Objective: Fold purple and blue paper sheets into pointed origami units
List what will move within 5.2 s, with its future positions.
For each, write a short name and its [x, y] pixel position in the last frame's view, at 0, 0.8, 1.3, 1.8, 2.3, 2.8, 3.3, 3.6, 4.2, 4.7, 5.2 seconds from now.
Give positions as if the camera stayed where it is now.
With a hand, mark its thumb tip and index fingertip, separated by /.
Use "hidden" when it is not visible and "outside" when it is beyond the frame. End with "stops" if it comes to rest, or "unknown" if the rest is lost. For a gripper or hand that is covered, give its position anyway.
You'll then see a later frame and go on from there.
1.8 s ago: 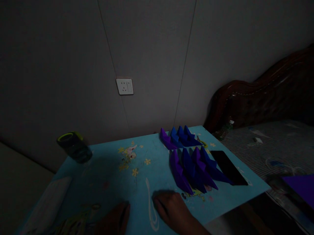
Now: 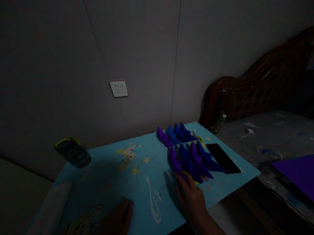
purple paper boat / sheet: [176, 164] [136, 161] [136, 171] [139, 173] [140, 173] [142, 170] [145, 171] [145, 171] [142, 170] stops
left hand: [129, 206]/[131, 204] [134, 166]/[133, 157] [136, 173]/[134, 164] [140, 174]/[137, 168] [138, 174]/[136, 169] [138, 173]/[138, 164] [140, 174]/[143, 166] [142, 176]/[144, 168] [140, 172]/[138, 172] [137, 172]/[136, 169] [136, 170]/[138, 164]
right hand: [179, 185]/[174, 175] [135, 193]/[131, 186] [140, 174]/[138, 163] [146, 166]/[141, 160] [148, 165]/[144, 158] [147, 167]/[145, 163] [147, 172]/[147, 164] [147, 172]/[146, 163] [144, 169]/[144, 163] [145, 168]/[144, 165] [150, 165]/[146, 161]

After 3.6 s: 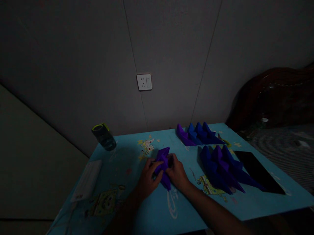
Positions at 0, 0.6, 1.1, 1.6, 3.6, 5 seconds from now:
purple paper boat / sheet: [163, 166] [161, 165] [161, 165] [160, 163] [157, 160] [147, 167]
left hand: [161, 170]/[163, 163] [159, 166]/[157, 165] [156, 165]/[155, 162] [156, 163]/[157, 157] [146, 157]/[147, 156] [129, 196]/[131, 193]
right hand: [165, 167]/[165, 159] [163, 164]/[163, 158] [164, 163]/[163, 160] [169, 161]/[165, 156] [170, 153]/[166, 154] [175, 144]/[174, 141]

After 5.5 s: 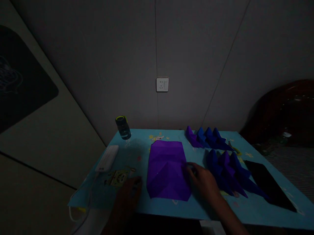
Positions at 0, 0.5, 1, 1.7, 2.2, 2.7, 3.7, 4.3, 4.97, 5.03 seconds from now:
purple paper boat / sheet: [168, 170] [168, 174] [165, 169] [167, 172] [167, 171] [166, 170] [161, 172] [159, 172] [167, 172] [168, 172]
left hand: [142, 184]/[142, 181] [151, 202]/[153, 185] [144, 199]/[152, 187] [168, 184]/[168, 169] [168, 184]/[168, 169] [168, 184]/[168, 169] [168, 184]/[167, 169] [168, 184]/[166, 169] [167, 181]/[167, 167] [167, 180]/[167, 167]
right hand: [187, 168]/[186, 163] [186, 205]/[186, 181] [185, 202]/[178, 192] [192, 217]/[183, 202] [190, 199]/[187, 186] [188, 190]/[187, 188] [150, 140]/[152, 140] [151, 145]/[148, 142] [162, 152]/[159, 149] [162, 152]/[160, 148]

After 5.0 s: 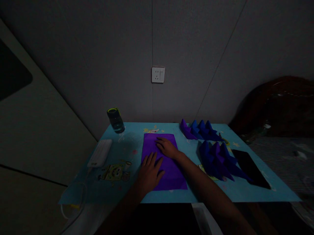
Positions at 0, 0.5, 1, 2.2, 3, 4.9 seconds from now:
purple paper boat / sheet: [186, 128] [186, 126] [163, 149] [168, 163] [167, 167] [158, 153]
left hand: [163, 171]/[163, 158] [171, 176]/[171, 162] [161, 157]/[158, 144] [164, 161]/[163, 147] [158, 157]/[160, 147] [135, 153]/[135, 152]
right hand: [158, 144]/[156, 140] [188, 135]/[186, 130] [168, 165]/[163, 160] [171, 163]/[171, 155] [178, 158]/[174, 156] [189, 158]/[185, 159]

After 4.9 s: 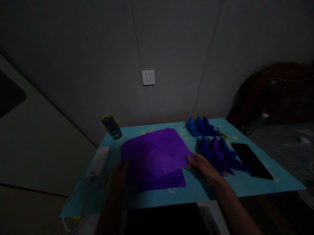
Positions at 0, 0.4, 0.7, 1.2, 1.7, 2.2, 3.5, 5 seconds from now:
purple paper boat / sheet: [155, 155] [159, 172] [166, 175] [158, 162] [162, 161] [159, 160] [166, 151] [166, 151]
dark blue paper boat: [206, 151] [206, 151] [206, 151] [206, 151] [206, 151] [206, 151] [206, 147] [175, 158]
left hand: [131, 158]/[132, 157] [121, 173]/[135, 167] [141, 179]/[147, 180] [145, 168]/[146, 167] [145, 177]/[143, 166] [143, 182]/[143, 180] [165, 149]/[163, 142] [163, 163]/[156, 151]
right hand: [186, 157]/[183, 159] [188, 145]/[185, 147] [191, 140]/[188, 140] [176, 171]/[177, 152] [181, 175]/[178, 164] [179, 177]/[174, 172] [202, 166]/[201, 157] [248, 153]/[264, 144]

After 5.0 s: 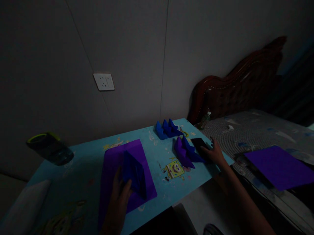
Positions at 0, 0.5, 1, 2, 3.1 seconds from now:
dark blue paper boat: [134, 174] [135, 175] [137, 176] hidden [142, 170]
right hand: [201, 145]/[210, 136] [196, 147]/[203, 134] [196, 147]/[200, 133] [196, 145]/[197, 133] [152, 173]/[147, 166]

